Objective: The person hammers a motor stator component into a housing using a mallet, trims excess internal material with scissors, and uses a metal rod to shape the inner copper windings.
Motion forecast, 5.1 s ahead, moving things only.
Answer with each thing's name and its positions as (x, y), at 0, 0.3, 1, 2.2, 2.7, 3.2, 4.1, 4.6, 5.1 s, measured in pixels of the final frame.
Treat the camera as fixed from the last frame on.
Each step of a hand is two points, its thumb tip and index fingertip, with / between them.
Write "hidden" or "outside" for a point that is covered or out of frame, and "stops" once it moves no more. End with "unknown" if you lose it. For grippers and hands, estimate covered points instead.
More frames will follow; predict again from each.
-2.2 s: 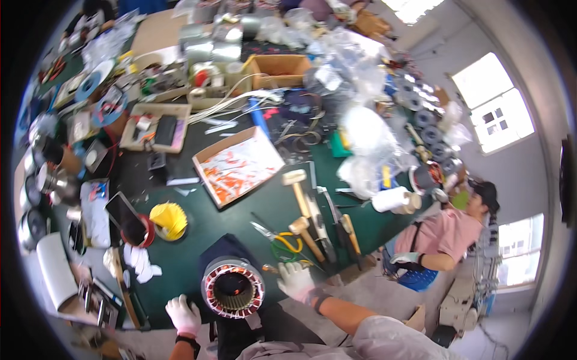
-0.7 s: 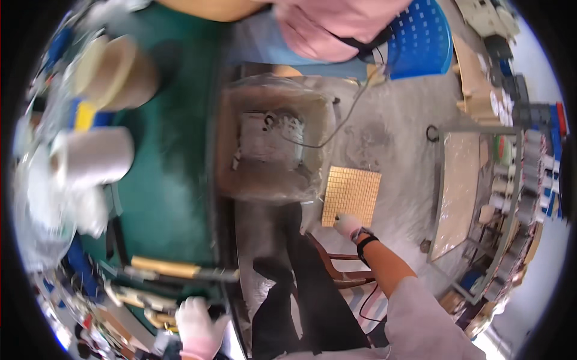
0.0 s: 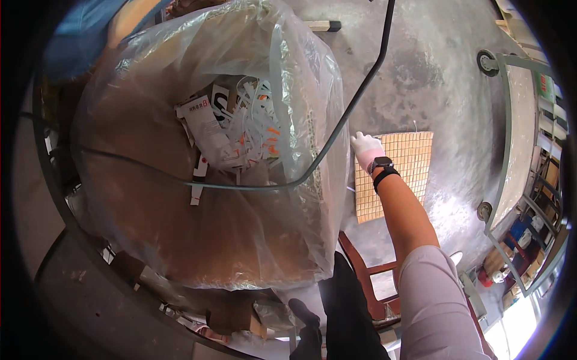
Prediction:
bamboo seat mat: (397, 173) (395, 189) (396, 301) hidden (370, 357) hidden hidden hidden hidden
right hand: (357, 147)/(355, 141) (400, 187)/(399, 187) outside/(373, 357) unknown

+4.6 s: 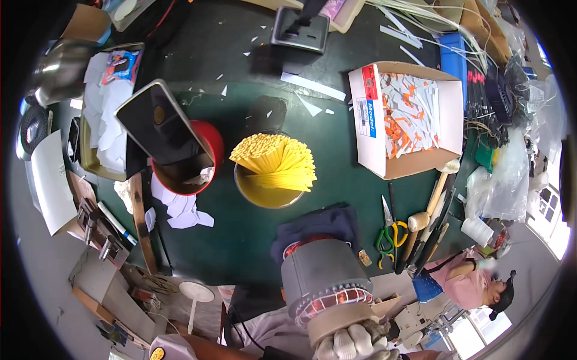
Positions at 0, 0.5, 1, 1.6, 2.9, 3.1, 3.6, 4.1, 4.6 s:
motor stator with copper windings: (325, 282) (323, 286) (355, 302) (352, 302) (362, 277) (361, 276) (372, 275) (363, 279) (357, 280)
round beige shaping plug: (341, 324) (340, 330) (364, 335) (354, 333) (365, 312) (365, 307) (371, 311) (358, 312) (354, 311)
flat black and cream striking paddle: (431, 225) (431, 225) (431, 225) (438, 223) (398, 234) (376, 262) (417, 204) (376, 271) (413, 232)
left hand: outside/(385, 349) outside (345, 351)/(367, 333) (344, 329)/(354, 323) (346, 328)/(358, 317) (349, 327)/(358, 319) (355, 329)/(360, 322) (339, 337)/(353, 327) (340, 336)/(349, 325)
right hand: (306, 329)/(306, 308) (293, 337)/(293, 318) (382, 299)/(393, 288) (411, 266)/(416, 253) (393, 274)/(397, 251) (369, 292)/(373, 273) (395, 269)/(400, 251) (378, 291)/(382, 276) (380, 288)/(386, 275)

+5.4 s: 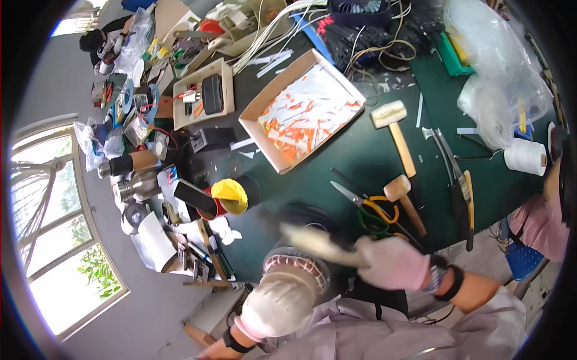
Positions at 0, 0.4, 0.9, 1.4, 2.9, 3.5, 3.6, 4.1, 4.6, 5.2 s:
motor stator with copper windings: (300, 258) (294, 260) (288, 261) (289, 257) (294, 250) (296, 250) (293, 252) (297, 255) stops
round beige shaping plug: (290, 280) (285, 283) (279, 281) (281, 275) (285, 272) (287, 269) (284, 273) (270, 290) (233, 268) (229, 269)
flat black and cream striking paddle: (313, 241) (309, 189) (295, 246) (303, 218) (326, 233) (337, 246) (341, 240) (320, 262) (316, 250) (410, 196)
left hand: (302, 308)/(305, 299) (304, 310)/(305, 301) (293, 304)/(291, 295) (292, 293)/(291, 285) (305, 298)/(288, 269) (308, 290)/(294, 266) (306, 295)/(283, 272) (283, 304)/(248, 283) (245, 278)/(221, 259) (258, 293)/(243, 280)
right hand: (361, 268)/(365, 254) (348, 247)/(355, 230) (348, 264)/(347, 251) (345, 256)/(349, 241) (361, 261)/(372, 245) (374, 289)/(383, 268) (366, 289)/(379, 268) (347, 297)/(359, 281) (358, 283)/(366, 277) (419, 232)/(429, 223)

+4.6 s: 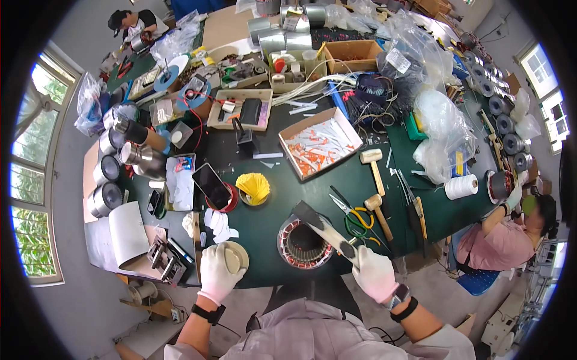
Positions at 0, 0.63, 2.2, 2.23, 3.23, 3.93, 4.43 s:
flat black and cream striking paddle: (325, 231) (381, 211) (399, 204) stops
green and yellow scissors: (353, 215) (353, 215) (353, 215) (353, 215) (373, 230) (351, 261) (351, 261)
left hand: (241, 271)/(225, 245) (260, 281)/(252, 261) (276, 247)/(275, 237) (277, 248)/(275, 237) (296, 246)/(296, 227) (302, 244)/(299, 228) (304, 244)/(301, 229)
right hand: (354, 262)/(361, 255) (388, 237)/(395, 229) (301, 263)/(303, 259) (299, 265)/(300, 261) (376, 243)/(374, 221) (349, 272)/(363, 264) (349, 271)/(364, 264)

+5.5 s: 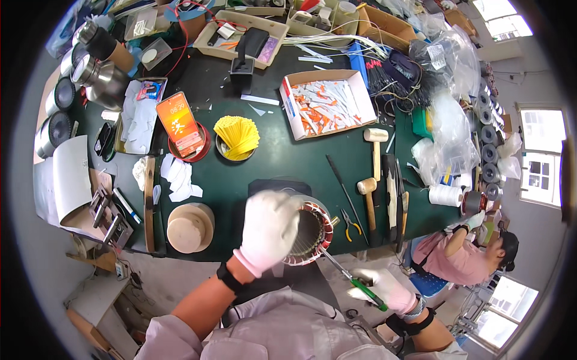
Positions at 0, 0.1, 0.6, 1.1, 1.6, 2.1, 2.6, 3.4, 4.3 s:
motor stator with copper windings: (304, 229) (296, 222) (290, 222) (290, 223) (287, 223) (288, 220) (285, 220) (282, 222) (290, 216)
green and yellow scissors: (355, 282) (359, 283) (363, 285) (366, 276) (349, 252) (351, 244) (330, 231) (330, 235) (340, 217)
left hand: (293, 216)/(299, 204) (313, 239)/(318, 229) (314, 239)/(312, 234) (310, 241)/(308, 238) (308, 245)/(308, 239) (307, 249)/(307, 240) (295, 251)/(302, 243) (291, 248)/(297, 240) (316, 245)/(310, 242)
right hand: (345, 297)/(350, 282) (349, 295)/(354, 282) (351, 300)/(353, 282) (353, 291)/(359, 270) (341, 260)/(349, 250) (343, 261)/(352, 242) (324, 248)/(325, 222) (319, 251)/(324, 231) (349, 228)/(344, 205)

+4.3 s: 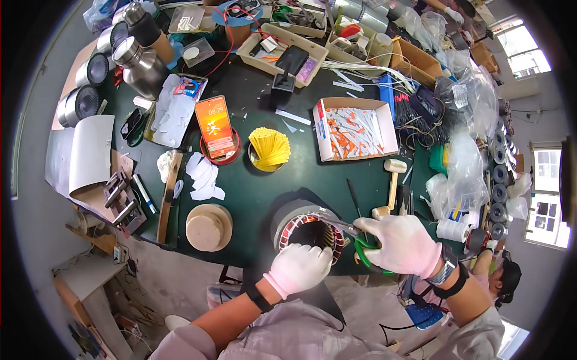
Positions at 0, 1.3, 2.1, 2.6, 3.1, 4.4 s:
green and yellow scissors: (357, 236) (342, 243) (376, 233) (371, 235) stops
left hand: (329, 261)/(323, 257) (306, 263)/(314, 253) (229, 257)/(234, 249) (263, 250)/(266, 246) (273, 243)/(277, 240) (307, 251)/(312, 236)
right hand: (364, 248)/(362, 226) (345, 259)/(342, 230) (377, 239)/(382, 230) (295, 268)/(304, 263) (296, 261)/(306, 253) (344, 276)/(340, 264)

